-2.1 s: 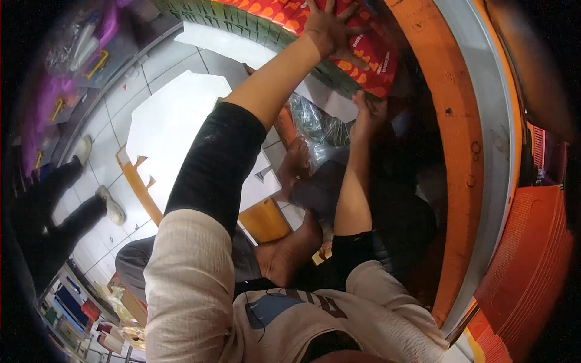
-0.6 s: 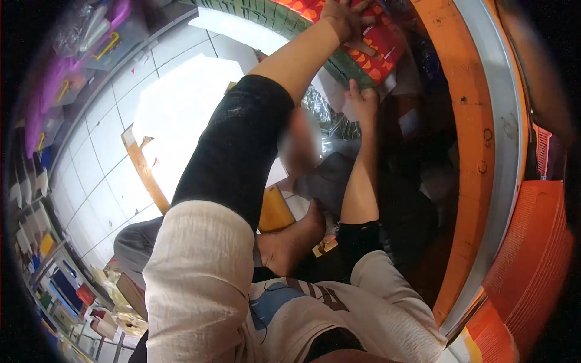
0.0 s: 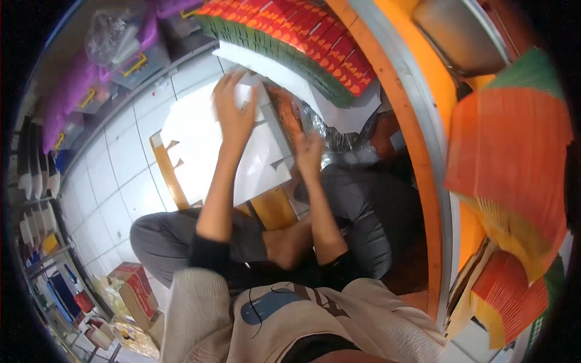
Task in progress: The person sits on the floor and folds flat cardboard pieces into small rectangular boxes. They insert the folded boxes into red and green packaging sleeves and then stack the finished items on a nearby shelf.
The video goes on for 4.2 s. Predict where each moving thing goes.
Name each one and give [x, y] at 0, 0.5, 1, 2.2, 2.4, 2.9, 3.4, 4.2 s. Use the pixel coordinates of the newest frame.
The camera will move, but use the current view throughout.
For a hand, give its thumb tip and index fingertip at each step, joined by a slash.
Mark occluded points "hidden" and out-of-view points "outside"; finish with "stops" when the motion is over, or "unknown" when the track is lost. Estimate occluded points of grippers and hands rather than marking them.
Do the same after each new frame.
red, green and white folding box: hidden [222, 138] [217, 140] [164, 178] [160, 206] [179, 203] [179, 199] [202, 214]
left hand: [256, 91]/[242, 74] [211, 181]/[185, 178] [207, 177]/[182, 175] [165, 176]/[177, 168] [143, 196]/[153, 177] [158, 197]/[166, 180] [181, 204]/[182, 185] [159, 221]/[168, 223]
right hand: [297, 138]/[310, 133] [259, 149]/[280, 132] [258, 143]/[259, 138] [196, 204]/[175, 192] [198, 222]/[194, 190] [225, 221]/[192, 216] [209, 234]/[184, 220] [243, 240]/[225, 248]

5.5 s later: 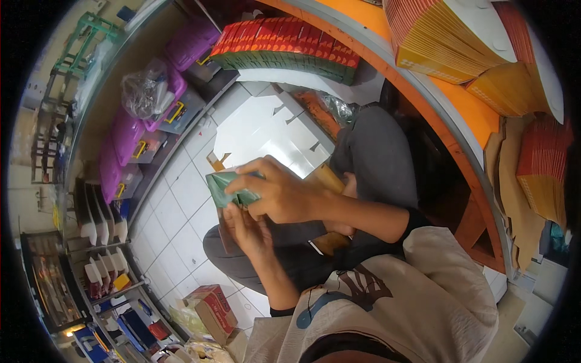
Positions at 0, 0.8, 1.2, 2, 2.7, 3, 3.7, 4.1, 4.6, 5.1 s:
red, green and white folding box: [234, 189] [257, 189] [277, 202] [263, 195] [260, 164] [274, 170] [382, 85] [377, 70] [373, 64] [375, 63]
left hand: [229, 206]/[232, 191] [276, 212]/[275, 208] [281, 209]/[282, 196] [249, 215]/[232, 209] [301, 222]/[255, 194] [238, 222]/[242, 186] [359, 42]/[347, 29] unknown
right hand: [251, 211]/[249, 205] [271, 186]/[257, 168] [285, 183]/[281, 171] [280, 178]/[306, 172] [273, 227]/[281, 211] [325, 180]/[315, 158] [393, 103]/[396, 103] [374, 88]/[378, 89] [367, 79]/[371, 80] [373, 77]/[379, 78]

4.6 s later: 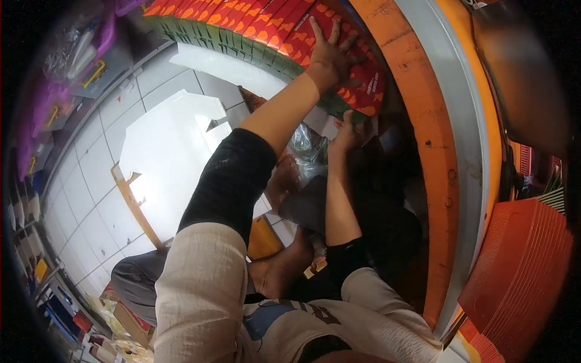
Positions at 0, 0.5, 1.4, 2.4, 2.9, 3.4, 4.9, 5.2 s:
row of nested red and green boxes: [272, 38] [278, 39] [276, 41] [256, 49] [167, 145] [168, 143] [163, 150] [161, 149]
right hand: [348, 109]/[351, 111] [359, 115]/[362, 113] [342, 117]/[339, 122] [367, 106]/[380, 88] [264, 129]/[260, 110] [258, 101]/[255, 101] [202, 157]/[202, 141] [183, 158]/[169, 142]

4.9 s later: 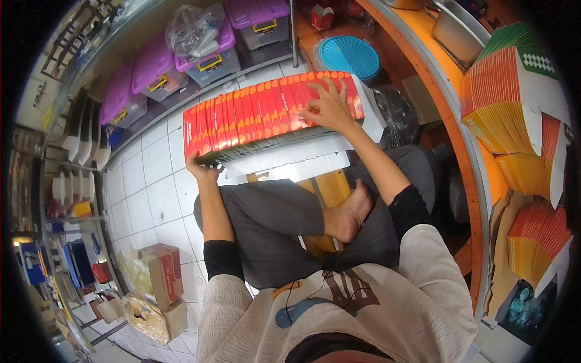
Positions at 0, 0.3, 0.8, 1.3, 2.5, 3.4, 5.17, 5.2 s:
row of nested red and green boxes: [272, 118] [259, 121] [231, 129] [214, 138] [201, 142] [255, 121] [211, 136] [211, 136]
stack of flat white cardboard blanks: [295, 170] [295, 170] [295, 170] [295, 170] [295, 170] [295, 170] [273, 108] [275, 107]
left hand: [195, 150]/[201, 147] [196, 150]/[202, 146] [199, 149]/[202, 144] [201, 149]/[203, 146] [203, 150]/[205, 148] [199, 155]/[205, 148] [190, 158]/[191, 153] [191, 156]/[190, 153]
right hand: [308, 116]/[310, 108] [295, 114]/[289, 101] [270, 122]/[277, 108] [259, 122]/[258, 114] [233, 128]/[246, 107] [361, 132]/[369, 137] [320, 133]/[325, 128] [322, 134]/[330, 127]

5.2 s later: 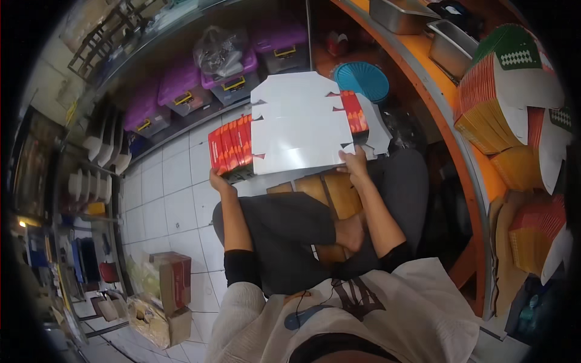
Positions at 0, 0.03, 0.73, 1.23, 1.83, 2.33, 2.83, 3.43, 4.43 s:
stack of flat white cardboard blanks: [298, 125] [300, 125] [307, 123] [307, 133] [318, 131] [308, 119] stops
red, green and white folding box: hidden hidden [307, 122] [304, 114] [316, 115] [291, 141] [256, 170] [218, 223] [243, 196]
left hand: [217, 167]/[217, 163] [218, 165]/[217, 163] [280, 152]/[263, 145] [276, 147]/[256, 142] [282, 144]/[267, 138] [260, 172]/[254, 161] [246, 204]/[221, 195] [187, 221]/[186, 212] [223, 190]/[237, 179]
right hand: [338, 152]/[343, 148] [340, 152]/[347, 147] [341, 128]/[360, 119] [341, 111]/[343, 102] [360, 112]/[363, 106] [338, 132]/[331, 130] [273, 191]/[276, 183] [269, 245]/[249, 213] [297, 218]/[274, 206]

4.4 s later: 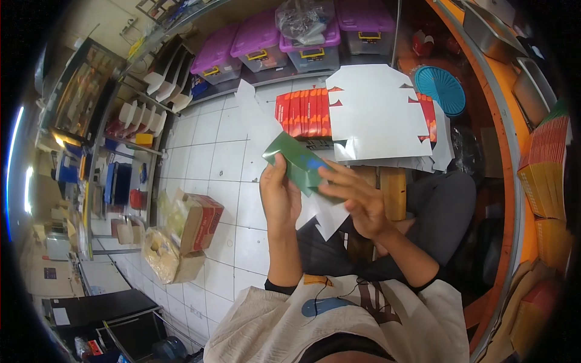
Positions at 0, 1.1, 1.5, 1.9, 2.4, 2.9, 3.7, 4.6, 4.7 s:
red, green and white folding box: [295, 168] [310, 146] [307, 142] [300, 146] [300, 178] [301, 195] [305, 187] stops
left hand: [276, 155]/[293, 148] [271, 157]/[282, 159] [273, 156]/[281, 160] [301, 156]/[310, 165] [303, 219]/[309, 206] [307, 213]/[304, 207] [306, 192]/[305, 180] [289, 201]/[277, 184] [293, 203]/[281, 186]
right hand: [342, 206]/[323, 186] [357, 174]/[342, 177] [355, 176]/[360, 175] [325, 181]/[328, 179] [343, 139]/[329, 129] [325, 191]/[325, 166] [330, 191]/[327, 182] [338, 184]/[358, 192] [336, 190]/[356, 198]

